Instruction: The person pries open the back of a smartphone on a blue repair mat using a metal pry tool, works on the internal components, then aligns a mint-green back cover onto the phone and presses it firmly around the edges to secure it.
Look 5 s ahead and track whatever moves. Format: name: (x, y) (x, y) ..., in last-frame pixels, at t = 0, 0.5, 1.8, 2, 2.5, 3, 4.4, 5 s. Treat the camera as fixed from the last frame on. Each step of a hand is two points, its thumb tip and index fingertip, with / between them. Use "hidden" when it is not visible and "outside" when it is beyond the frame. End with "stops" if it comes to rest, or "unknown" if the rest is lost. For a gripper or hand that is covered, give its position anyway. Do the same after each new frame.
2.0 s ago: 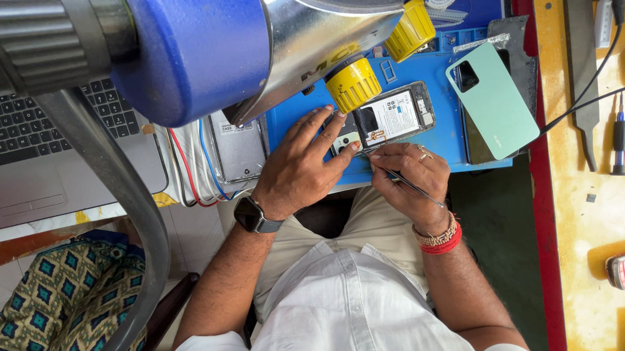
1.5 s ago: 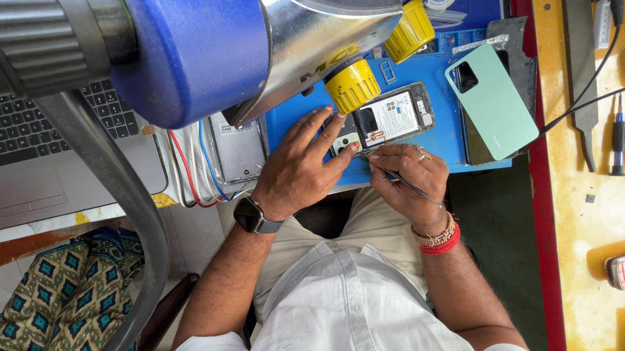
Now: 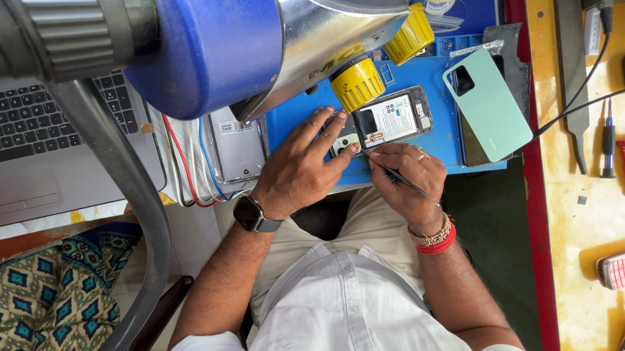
metal pry tool: (402, 179) (404, 176) (443, 212) (433, 207) (412, 184) (399, 177) stops
right hand: (375, 159)/(379, 158) (375, 158)/(379, 157) (425, 170)/(429, 176) (424, 171)/(430, 174) (381, 165)/(389, 158) (373, 160)/(380, 157) (369, 157)/(377, 157) (368, 157)/(377, 157)

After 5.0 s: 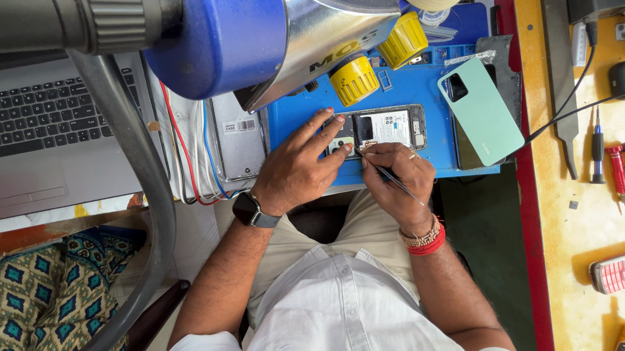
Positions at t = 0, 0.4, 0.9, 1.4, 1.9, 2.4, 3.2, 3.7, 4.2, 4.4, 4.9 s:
metal pry tool: (391, 177) (388, 176) (389, 175) (388, 173) (387, 170) (419, 181) (455, 217) (449, 208) (383, 140) (369, 119) (373, 115)
left hand: (337, 161)/(347, 146) (338, 162)/(347, 147) (339, 161)/(347, 146) (341, 158)/(348, 146) (339, 159)/(347, 147) (341, 162)/(348, 136) (292, 233)/(285, 240) (289, 223)/(283, 221) (357, 201)/(351, 163) (361, 193)/(354, 153) (360, 190)/(353, 154)
right hand: (366, 159)/(374, 159) (364, 157)/(372, 157) (363, 156)/(371, 156) (363, 153)/(371, 153) (363, 152)/(368, 150) (388, 156)/(397, 156) (427, 204)/(425, 198) (429, 180)/(430, 151) (350, 141)/(351, 130) (343, 125)/(346, 122) (344, 116)/(350, 112)

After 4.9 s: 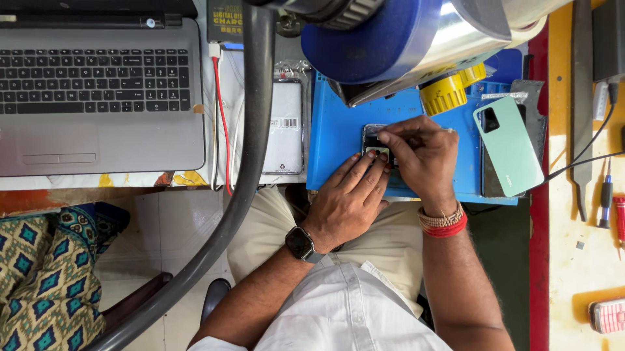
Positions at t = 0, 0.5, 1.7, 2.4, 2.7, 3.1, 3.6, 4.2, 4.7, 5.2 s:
metal pry tool: (412, 135) (411, 135) (408, 126) (409, 143) (406, 124) (405, 139) (408, 125) (384, 158) (366, 187) (345, 111)
left hand: (385, 203)/(386, 168) (386, 201)/(385, 166) (387, 206)/(384, 167) (383, 200)/(384, 164) (384, 200)/(383, 165) (384, 199)/(383, 167) (385, 200)/(383, 167) (378, 191)/(380, 166) (373, 196)/(379, 176) (296, 247)/(295, 235)
right hand: (384, 131)/(391, 129) (383, 132)/(390, 132) (386, 129)/(394, 128) (384, 137)/(390, 135) (384, 120)/(388, 120) (379, 135)/(385, 136) (384, 123)/(386, 126) (378, 138)/(370, 123) (362, 164)/(349, 156) (349, 93)/(356, 97)

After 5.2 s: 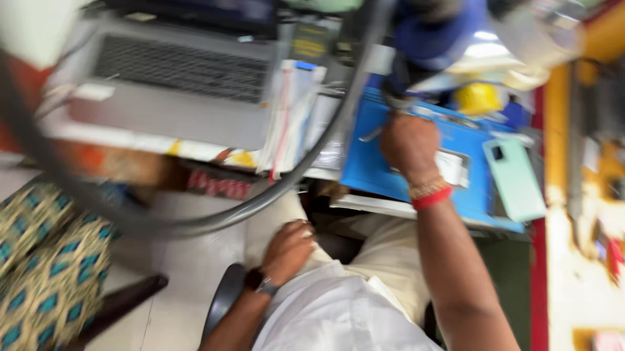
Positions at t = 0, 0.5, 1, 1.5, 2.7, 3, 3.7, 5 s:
mint-green back cover: (514, 179) (514, 179) (508, 176) (527, 174) (592, 203) (586, 206) (440, 161) (433, 163)
left hand: (314, 250)/(315, 239) (321, 273)/(327, 250) (338, 285)/(348, 269) (308, 253)/(306, 233) (456, 192)/(466, 176) (452, 192)/(465, 180) (381, 175)/(390, 134) (392, 180)/(412, 127)
right hand: (386, 117)/(390, 122) (487, 188)/(528, 171) (491, 201)/(546, 174) (507, 204)/(562, 178) (551, 231)/(603, 224) (546, 232)/(603, 226) (453, 189)/(451, 160) (444, 192)/(434, 168)

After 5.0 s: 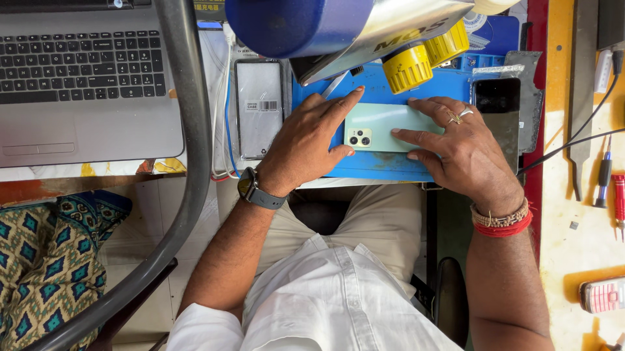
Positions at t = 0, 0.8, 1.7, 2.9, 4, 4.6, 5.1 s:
opened smartphone: (391, 128) (392, 128) (392, 127) (383, 135) (381, 154) (354, 178) (358, 188)
mint-green back cover: (393, 128) (392, 128) (393, 127) (387, 134) (382, 151) (352, 175) (356, 185)
left hand: (350, 153)/(360, 86) (352, 149)/(364, 103) (351, 141)/(363, 95) (372, 144)/(367, 150) (357, 141)/(354, 142) (309, 175)/(313, 161) (315, 187)/(321, 174)
right hand: (411, 159)/(395, 134) (400, 154)/(396, 134) (390, 153)/(377, 138) (375, 163)/(387, 137) (368, 176)/(397, 137) (394, 177)/(395, 167) (384, 194)/(394, 167)

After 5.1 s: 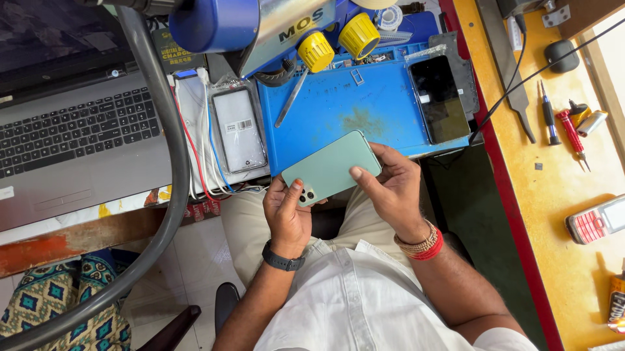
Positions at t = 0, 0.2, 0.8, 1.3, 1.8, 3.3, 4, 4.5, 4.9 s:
opened smartphone: (331, 170) (332, 169) (324, 160) (333, 174) (338, 184) (334, 197) (335, 173) (327, 160) (319, 166)
mint-green back cover: (331, 170) (332, 169) (324, 160) (334, 174) (338, 184) (334, 197) (335, 173) (327, 160) (319, 166)
left hand: (297, 180)/(300, 169) (298, 180)/(301, 169) (312, 160)/(307, 153) (333, 163)/(329, 151) (338, 170)/(332, 153) (340, 177)/(331, 170) (332, 165)/(323, 148) (298, 158)/(316, 130) (263, 163)/(312, 117)
right hand: (354, 169)/(358, 145) (362, 163)/(362, 143) (357, 174)/(352, 163) (356, 163)/(358, 144) (342, 149)/(343, 138) (342, 158)/(340, 152) (338, 175)/(353, 138) (330, 196)/(346, 149) (327, 200)/(340, 157)

